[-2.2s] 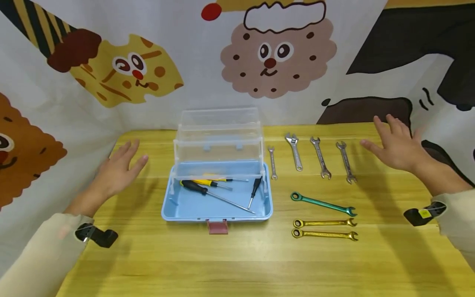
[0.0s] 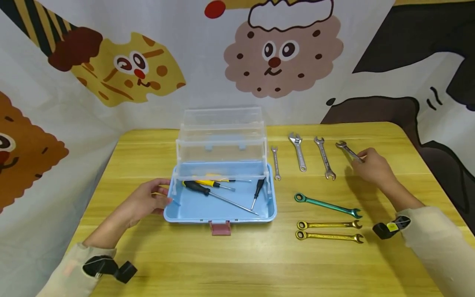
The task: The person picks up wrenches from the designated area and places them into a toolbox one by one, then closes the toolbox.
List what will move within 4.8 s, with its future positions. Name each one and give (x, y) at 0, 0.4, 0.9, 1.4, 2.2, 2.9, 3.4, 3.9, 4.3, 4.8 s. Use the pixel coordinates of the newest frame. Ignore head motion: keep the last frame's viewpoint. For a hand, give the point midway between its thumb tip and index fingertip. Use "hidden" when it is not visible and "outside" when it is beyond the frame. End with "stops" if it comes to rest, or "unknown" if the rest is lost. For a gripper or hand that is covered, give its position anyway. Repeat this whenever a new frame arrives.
silver open-end wrench: (353, 154) (357, 147) (356, 136) (349, 131) (306, 103) (251, 98) (230, 107) (228, 113) (227, 111) (223, 113)
right hand: (359, 161) (363, 151) (363, 140) (356, 134) (313, 108) (258, 99) (236, 108) (234, 110) (237, 106) (237, 112)

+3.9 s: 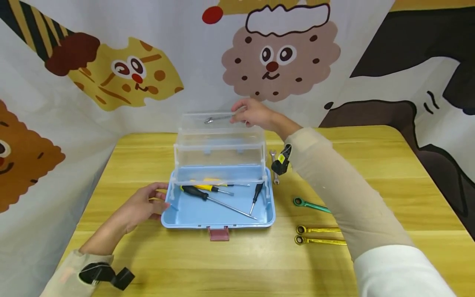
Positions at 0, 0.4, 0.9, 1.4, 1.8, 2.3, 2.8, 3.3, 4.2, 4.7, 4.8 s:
right hand: (232, 114) (235, 110) (235, 115) (238, 116) (240, 115) (251, 109) (278, 120) (304, 138) (326, 170) (336, 178) (338, 179)

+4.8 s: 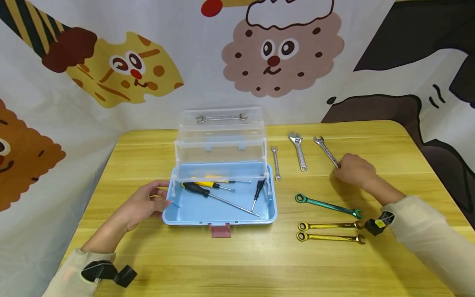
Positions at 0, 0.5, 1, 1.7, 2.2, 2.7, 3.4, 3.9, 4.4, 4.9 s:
larger silver open-end wrench: (329, 153) (331, 154) (334, 147) (334, 146) (338, 136) (332, 122) (302, 111) (276, 107) (254, 111) (242, 116)
right hand: (341, 175) (342, 172) (343, 153) (342, 148) (345, 138) (340, 123) (310, 112) (284, 108) (261, 110) (247, 116)

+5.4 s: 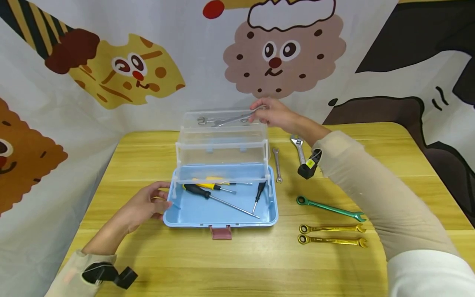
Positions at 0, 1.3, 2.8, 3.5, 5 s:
larger silver open-end wrench: (240, 117) (236, 123) stops
right hand: (254, 113) (250, 121) (271, 122) (294, 141) (314, 159)

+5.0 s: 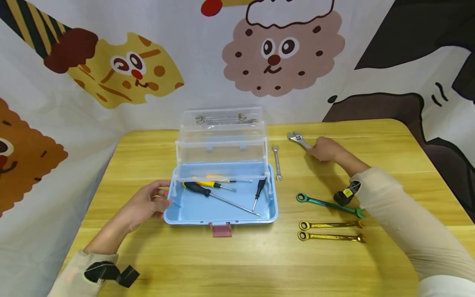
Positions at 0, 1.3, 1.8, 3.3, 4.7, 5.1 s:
silver adjustable wrench: (304, 144) (308, 141) (305, 138) (279, 116) (228, 125) (223, 130)
right hand: (314, 156) (312, 143) (309, 139) (283, 118) (232, 124) (225, 130)

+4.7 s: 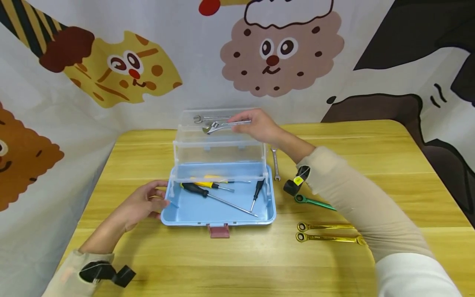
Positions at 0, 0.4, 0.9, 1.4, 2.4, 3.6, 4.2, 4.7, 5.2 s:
silver adjustable wrench: (226, 125) (221, 130) (221, 134) (220, 135) (220, 139) stops
small silver wrench: (275, 164) (275, 164) (275, 164) (275, 164) (275, 164) (275, 164) (279, 160) (281, 157) (284, 153)
right hand: (231, 125) (223, 131) (234, 135) (232, 137) (238, 136) (279, 153) (284, 165) (293, 167) (296, 154)

